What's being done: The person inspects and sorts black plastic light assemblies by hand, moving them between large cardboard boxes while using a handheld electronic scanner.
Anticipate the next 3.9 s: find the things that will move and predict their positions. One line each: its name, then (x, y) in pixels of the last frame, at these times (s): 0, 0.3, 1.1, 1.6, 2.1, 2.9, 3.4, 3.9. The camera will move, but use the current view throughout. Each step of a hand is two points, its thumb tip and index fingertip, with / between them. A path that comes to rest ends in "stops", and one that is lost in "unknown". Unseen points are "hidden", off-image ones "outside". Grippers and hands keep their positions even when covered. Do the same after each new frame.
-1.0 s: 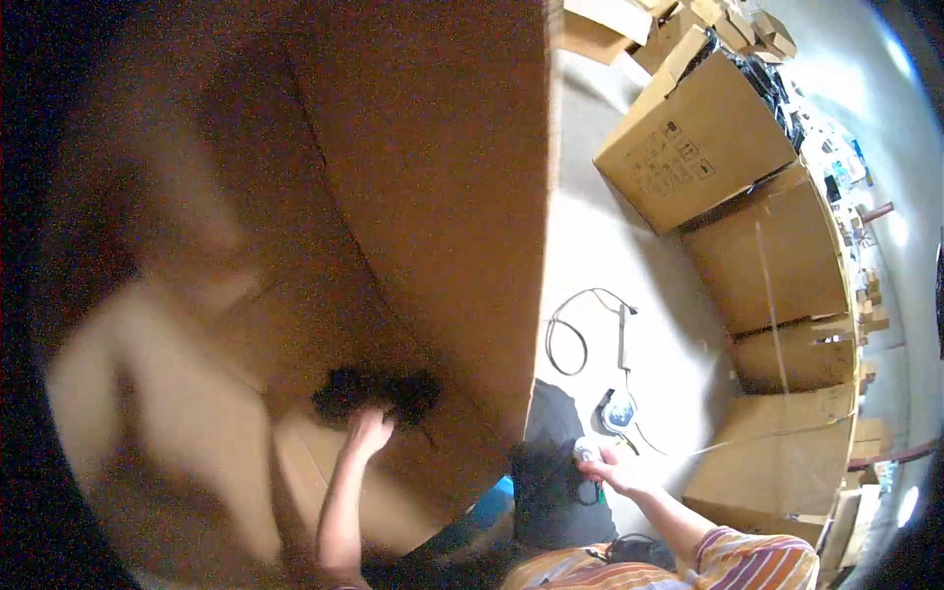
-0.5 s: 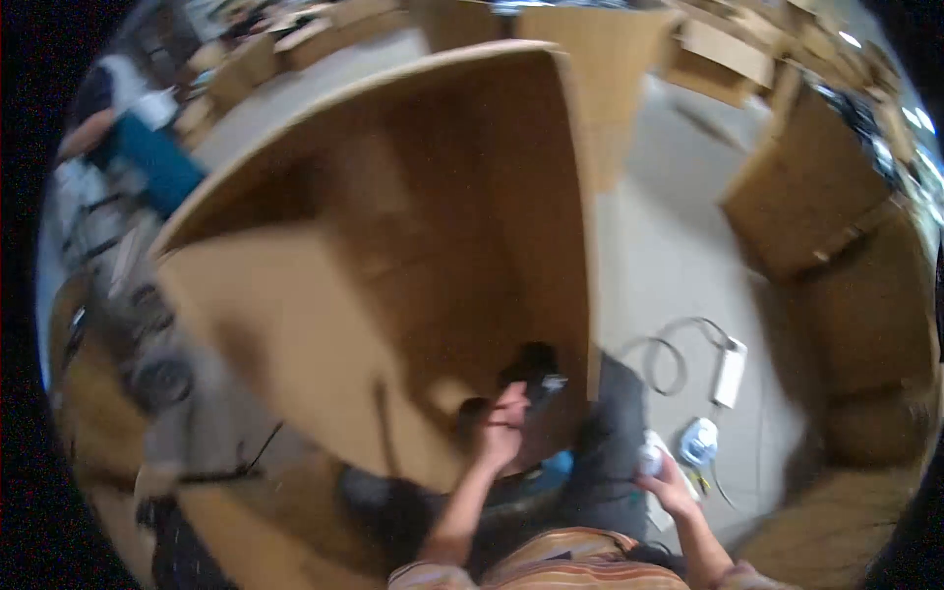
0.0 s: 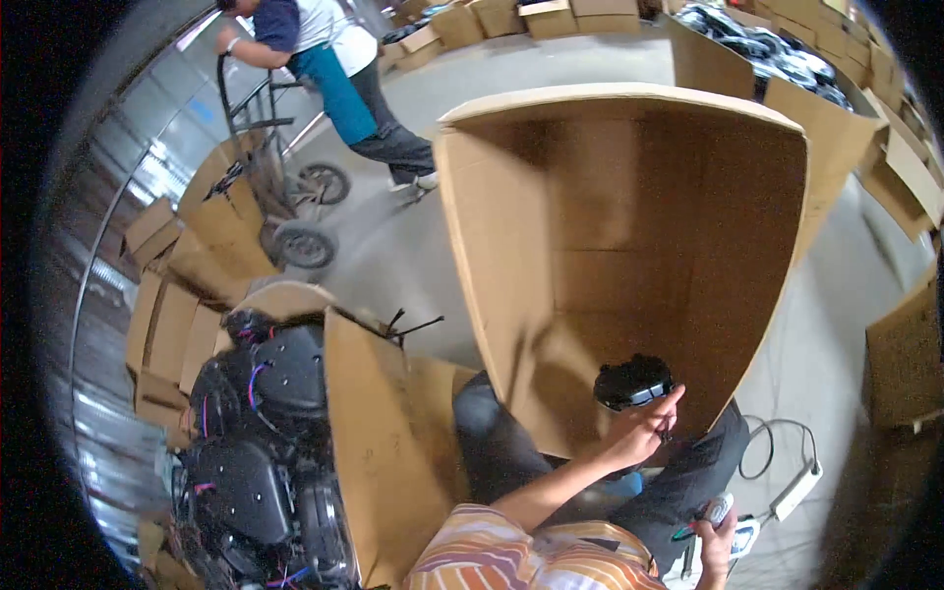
pair of black plastic light assemblies: (633, 386) (599, 406) (662, 445) (664, 464) (661, 465) (637, 472) (645, 482) (627, 559)
white handheld electronic scanner: (715, 512) (706, 511) (707, 508) (705, 521) (698, 534) (721, 566) (743, 541) (753, 517)
left hand: (657, 424)/(676, 386) (639, 430)/(651, 397) (668, 488)/(690, 469) (656, 531)/(659, 529) (650, 540)/(639, 529) (672, 573)/(670, 568) (675, 555)/(677, 549) (645, 532)/(603, 494)
right hand: (698, 524)/(709, 503) (691, 523)/(700, 505) (689, 522)/(702, 499) (686, 539)/(694, 514) (682, 551)/(694, 523) (710, 577)/(717, 556) (741, 556)/(745, 538) (758, 514)/(753, 504)

